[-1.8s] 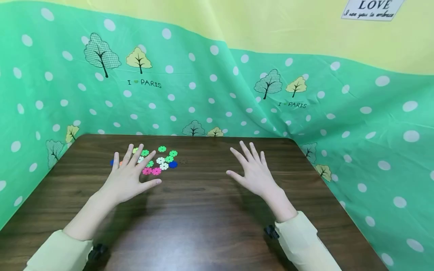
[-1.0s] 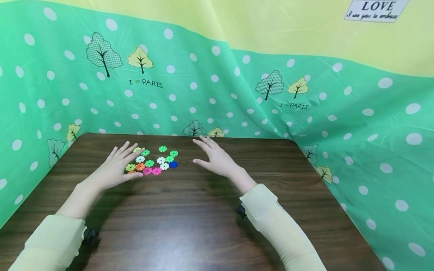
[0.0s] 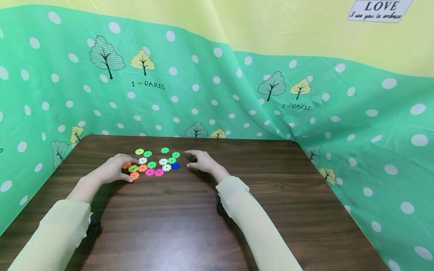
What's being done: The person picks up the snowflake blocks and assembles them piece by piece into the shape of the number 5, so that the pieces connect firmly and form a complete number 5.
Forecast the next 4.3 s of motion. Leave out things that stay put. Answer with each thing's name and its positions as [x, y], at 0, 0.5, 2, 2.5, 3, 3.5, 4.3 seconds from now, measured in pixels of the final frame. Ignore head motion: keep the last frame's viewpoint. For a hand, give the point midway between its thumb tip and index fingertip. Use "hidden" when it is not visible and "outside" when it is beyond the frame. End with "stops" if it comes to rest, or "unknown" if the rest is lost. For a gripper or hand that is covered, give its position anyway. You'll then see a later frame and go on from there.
brown snowflake block: [186, 164] [185, 164] [198, 159] [205, 160] [208, 162] [207, 163] [204, 160]
orange snowflake block: [134, 175] [134, 176] [145, 162] [153, 169] [153, 170] [153, 162] [181, 160]
left hand: [141, 172] [139, 177] [144, 159] [156, 166] [158, 171] [160, 163] [192, 163]
right hand: [192, 158] [190, 161] [203, 160] [212, 161] [214, 163] [215, 163] [212, 159]

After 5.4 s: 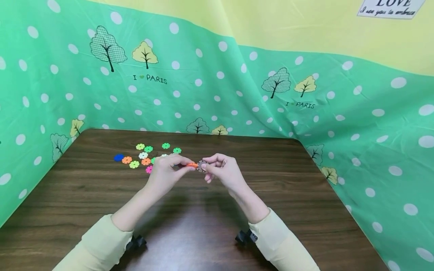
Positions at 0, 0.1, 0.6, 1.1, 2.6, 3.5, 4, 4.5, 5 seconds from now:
brown snowflake block: [201, 166] [201, 166] [199, 173] [206, 169] [228, 167] hidden hidden hidden hidden
orange snowflake block: [192, 165] [192, 165] [193, 172] [199, 168] [221, 163] [219, 160] [214, 159] [211, 159] [207, 162]
pink snowflake block: [149, 169] [149, 169] [149, 169] [149, 169] [151, 168] [157, 160] [170, 155] [187, 157] [196, 161]
left hand: [200, 167] [200, 168] [200, 175] [203, 170] [158, 170] [165, 160] [179, 155] [195, 157] [204, 159]
right hand: [208, 164] [208, 165] [206, 171] [212, 164] [231, 160] [227, 157] [223, 156] [220, 157] [216, 161]

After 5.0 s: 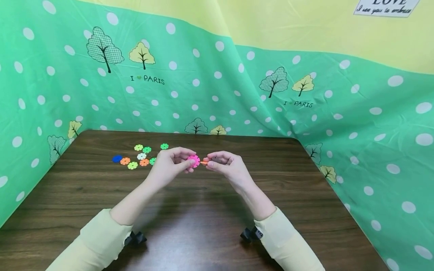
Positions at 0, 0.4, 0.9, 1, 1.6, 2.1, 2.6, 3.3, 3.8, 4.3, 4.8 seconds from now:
orange snowflake block: [205, 163] [204, 164] [205, 164] [206, 164] [207, 168] [209, 167] [218, 162] stops
pink snowflake block: [194, 161] [195, 163] [195, 165] [195, 165] [198, 169] [200, 167] [210, 162] stops
pink snowflake block: [158, 169] [158, 169] [158, 169] [158, 169] [158, 169] [158, 169] [158, 169] [160, 169] [159, 169] [159, 167] [166, 159]
left hand: [202, 159] [202, 161] [204, 163] [203, 163] [206, 166] [201, 163] [178, 159] [167, 168] [166, 170] [167, 169] [173, 161]
right hand: [214, 161] [213, 164] [211, 166] [211, 166] [211, 170] [213, 169] [221, 164] [221, 167] [217, 162] stops

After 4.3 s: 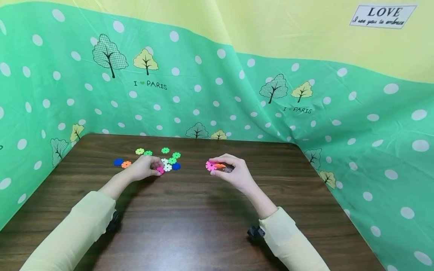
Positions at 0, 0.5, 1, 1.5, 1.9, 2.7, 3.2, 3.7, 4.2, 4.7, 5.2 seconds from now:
orange snowflake block: [220, 166] [222, 166] [221, 166] [216, 164] [213, 165] [215, 167] [218, 165] [223, 172] [228, 170] [232, 169] [234, 169]
pink snowflake block: [160, 170] [167, 163] [176, 160] [189, 161] [194, 164] [200, 166] [203, 165] [206, 171] [209, 171] [214, 170] [216, 170]
left hand: [167, 173] [174, 165] [184, 162] [198, 162] [202, 166] [206, 169] [206, 166] [210, 172] [198, 167] [167, 160] [151, 163]
right hand: [217, 167] [218, 167] [218, 168] [213, 167] [211, 170] [212, 171] [215, 170] [214, 172] [218, 171] [224, 170] [225, 171]

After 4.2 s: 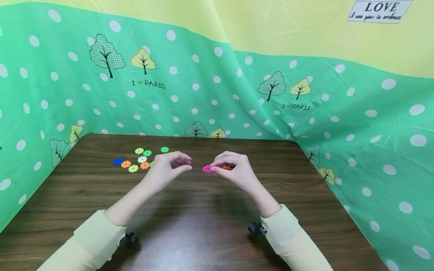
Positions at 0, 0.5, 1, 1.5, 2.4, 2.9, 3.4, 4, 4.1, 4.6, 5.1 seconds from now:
yellow snowflake block: [133, 169] [133, 169] [133, 169] [134, 168] [133, 169] [144, 162] [162, 159] [183, 163] [186, 164] [193, 165] [195, 164]
left hand: [197, 165] [167, 159] [150, 162] [140, 169] [139, 168] [152, 160] [171, 160] [191, 161] [194, 162] [202, 164] [203, 161]
right hand: [217, 169] [223, 168] [225, 169] [225, 169] [222, 169] [220, 167] [218, 166] [214, 167] [213, 167] [210, 167] [210, 165]

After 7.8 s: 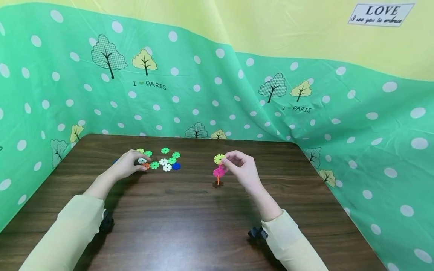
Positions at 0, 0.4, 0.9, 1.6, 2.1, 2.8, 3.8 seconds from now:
brown snowflake block: [218, 185] [217, 186] [217, 186] [216, 187] [214, 186] [209, 187] [208, 189]
orange snowflake block: [218, 180] [218, 181] [218, 181] [217, 181] [214, 181] [209, 181] [208, 184]
pink snowflake block: [219, 172] [218, 173] [218, 174] [217, 173] [214, 173] [209, 173] [208, 175]
pink snowflake block: [220, 166] [219, 167] [219, 167] [218, 166] [214, 166] [210, 166] [209, 167]
yellow snowflake block: [220, 160] [219, 160] [218, 160] [217, 160] [214, 159] [210, 158] [209, 159]
orange snowflake block: [146, 166] [145, 167] [144, 168] [154, 159] [168, 153] [192, 156] [201, 158]
left hand: [154, 165] [152, 168] [152, 170] [162, 160] [178, 156] [200, 159] [206, 159]
right hand: [228, 161] [227, 161] [227, 162] [226, 161] [223, 160] [219, 159] [218, 159]

